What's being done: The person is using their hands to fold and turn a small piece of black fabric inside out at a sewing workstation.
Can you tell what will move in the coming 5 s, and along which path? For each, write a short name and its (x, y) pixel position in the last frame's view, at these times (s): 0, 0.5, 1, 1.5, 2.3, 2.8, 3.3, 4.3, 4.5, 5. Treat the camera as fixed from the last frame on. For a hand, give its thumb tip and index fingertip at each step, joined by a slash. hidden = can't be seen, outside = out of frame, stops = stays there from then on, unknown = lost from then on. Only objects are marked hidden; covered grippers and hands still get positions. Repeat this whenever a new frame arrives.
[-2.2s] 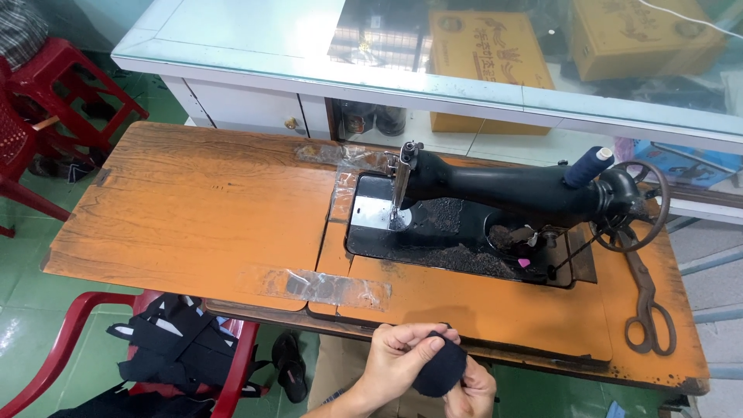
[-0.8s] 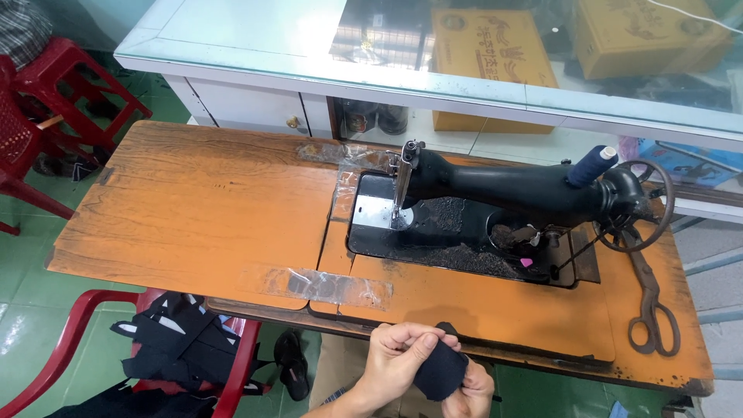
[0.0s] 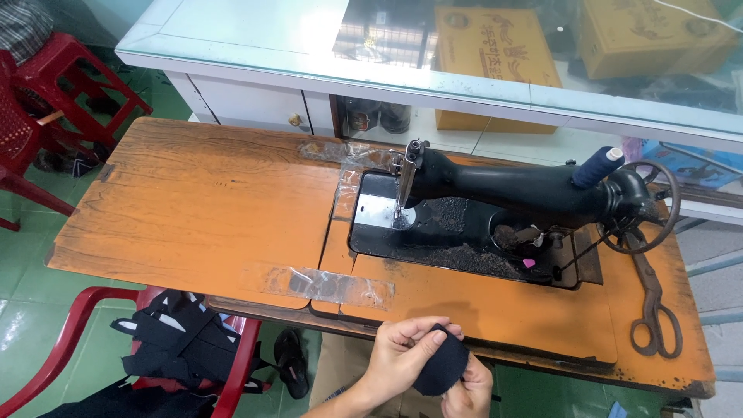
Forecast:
left hand: (443, 335)/(449, 322) (441, 335)/(448, 328) (438, 337)/(449, 329) (438, 334)/(446, 335) (433, 334)/(442, 328) (436, 337)/(444, 335) (435, 337)/(444, 340) (433, 336)/(442, 338) (432, 335)/(440, 340) (438, 338)/(448, 336)
right hand: (442, 356)/(443, 333) (442, 359)/(444, 336) (442, 363)/(446, 345) (442, 361)/(445, 350) (435, 361)/(443, 337) (455, 360)/(444, 353) (447, 361)/(440, 353) stops

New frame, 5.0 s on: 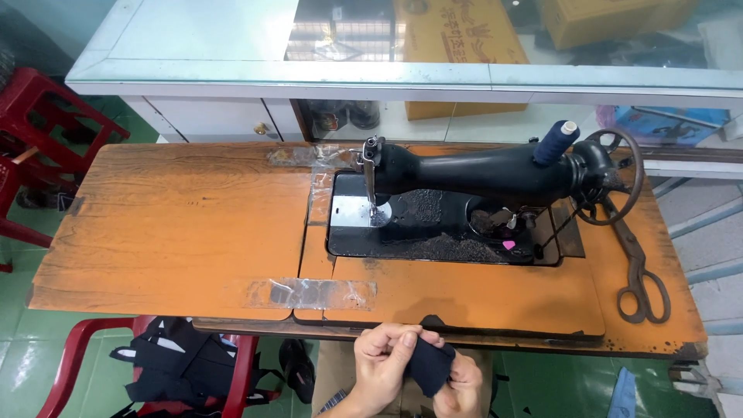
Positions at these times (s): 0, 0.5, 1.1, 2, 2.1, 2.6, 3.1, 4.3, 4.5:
small black fabric piece: (428, 363) (427, 363) (395, 344) (390, 385) (389, 390) (380, 417) (386, 410) (418, 370) (415, 375)
left hand: (414, 337)/(424, 333) (410, 332)/(421, 334) (382, 316)/(389, 309) (408, 384)/(401, 383) (405, 390)/(398, 388) outside outside (408, 337)/(418, 342) (408, 340)/(412, 348)
right hand: (431, 359)/(426, 347) (430, 371)/(424, 344) (477, 275)/(485, 269) (433, 386)/(427, 365) (431, 397)/(426, 375) outside outside (425, 354)/(416, 358) (422, 361)/(417, 363)

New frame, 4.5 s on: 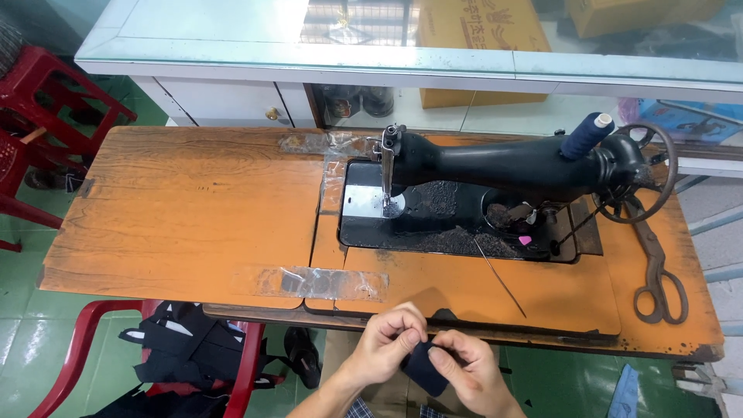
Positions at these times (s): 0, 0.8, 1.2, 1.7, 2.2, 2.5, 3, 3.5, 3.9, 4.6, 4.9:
small black fabric piece: (426, 367) (422, 368) (427, 380) (427, 388) (433, 388) (430, 386) (429, 388) (425, 381) (414, 372) (414, 355) (395, 317)
left hand: (420, 332)/(424, 340) (432, 368)/(424, 368) (436, 382)/(435, 379) (439, 382)/(434, 382) (436, 386)/(442, 375) (430, 383)/(439, 374) (431, 382)/(437, 375) (430, 376)/(435, 368) (426, 370)/(427, 368) (413, 353)/(415, 353) (377, 302)/(390, 302)
right hand: (432, 352)/(427, 354) (456, 353)/(439, 346) (443, 373)/(425, 363) (437, 376)/(425, 372) (445, 377)/(451, 382) (439, 375)/(433, 377) (438, 374)/(444, 380) (442, 379)/(444, 374) (461, 363)/(449, 342) (486, 287)/(493, 280) (494, 284)/(504, 286)

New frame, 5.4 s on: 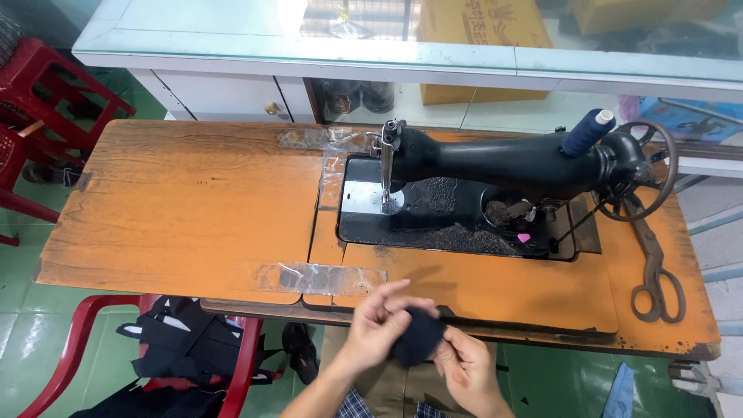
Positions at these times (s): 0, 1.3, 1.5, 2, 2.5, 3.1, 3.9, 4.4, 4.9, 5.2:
small black fabric piece: (418, 337) (425, 349) (427, 352) (429, 353) (428, 356) stops
left hand: (403, 314)/(410, 287) (419, 317)/(428, 314) (420, 318)/(428, 320) (421, 322)/(429, 317) (415, 322)/(425, 324) (413, 328)/(423, 326) (412, 330)/(421, 328) (411, 325)/(423, 326) (411, 327)/(421, 322) (413, 330)/(424, 329)
right hand: (438, 342)/(432, 346) (424, 348)/(424, 327) (425, 350)/(425, 331) (426, 351)/(428, 333) (438, 363)/(429, 345) (424, 357)/(426, 344) (430, 358)/(434, 342) (435, 357)/(431, 343) (422, 357)/(426, 337) (424, 356)/(426, 339)

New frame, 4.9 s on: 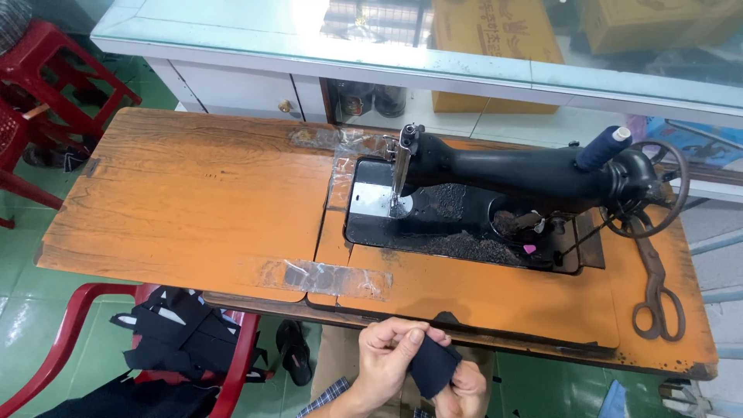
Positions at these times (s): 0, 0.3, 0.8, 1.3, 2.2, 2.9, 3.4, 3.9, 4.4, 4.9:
small black fabric piece: (432, 365) (435, 368) (435, 371) (431, 369) (345, 388) (324, 399) (317, 398) (326, 388) (288, 380) (328, 385)
thin metal rod: hidden hidden hidden hidden hidden hidden hidden hidden (385, 276) (370, 287)
left hand: (422, 332)/(432, 328) (424, 336)/(434, 335) (422, 336)/(432, 339) (417, 333)/(427, 336) (310, 363)/(320, 362) (281, 385)/(293, 382) (275, 383)/(287, 379) (283, 373)/(292, 367) (245, 364)/(254, 354) (299, 360)/(311, 357)
right hand: (426, 364)/(430, 343) (428, 362)/(431, 346) (443, 359)/(439, 361) (430, 363)/(430, 364) (354, 390)/(360, 388) outside/(342, 389) outside/(343, 397) (345, 383)/(341, 389) (386, 273)/(393, 270) (325, 367)/(323, 370)

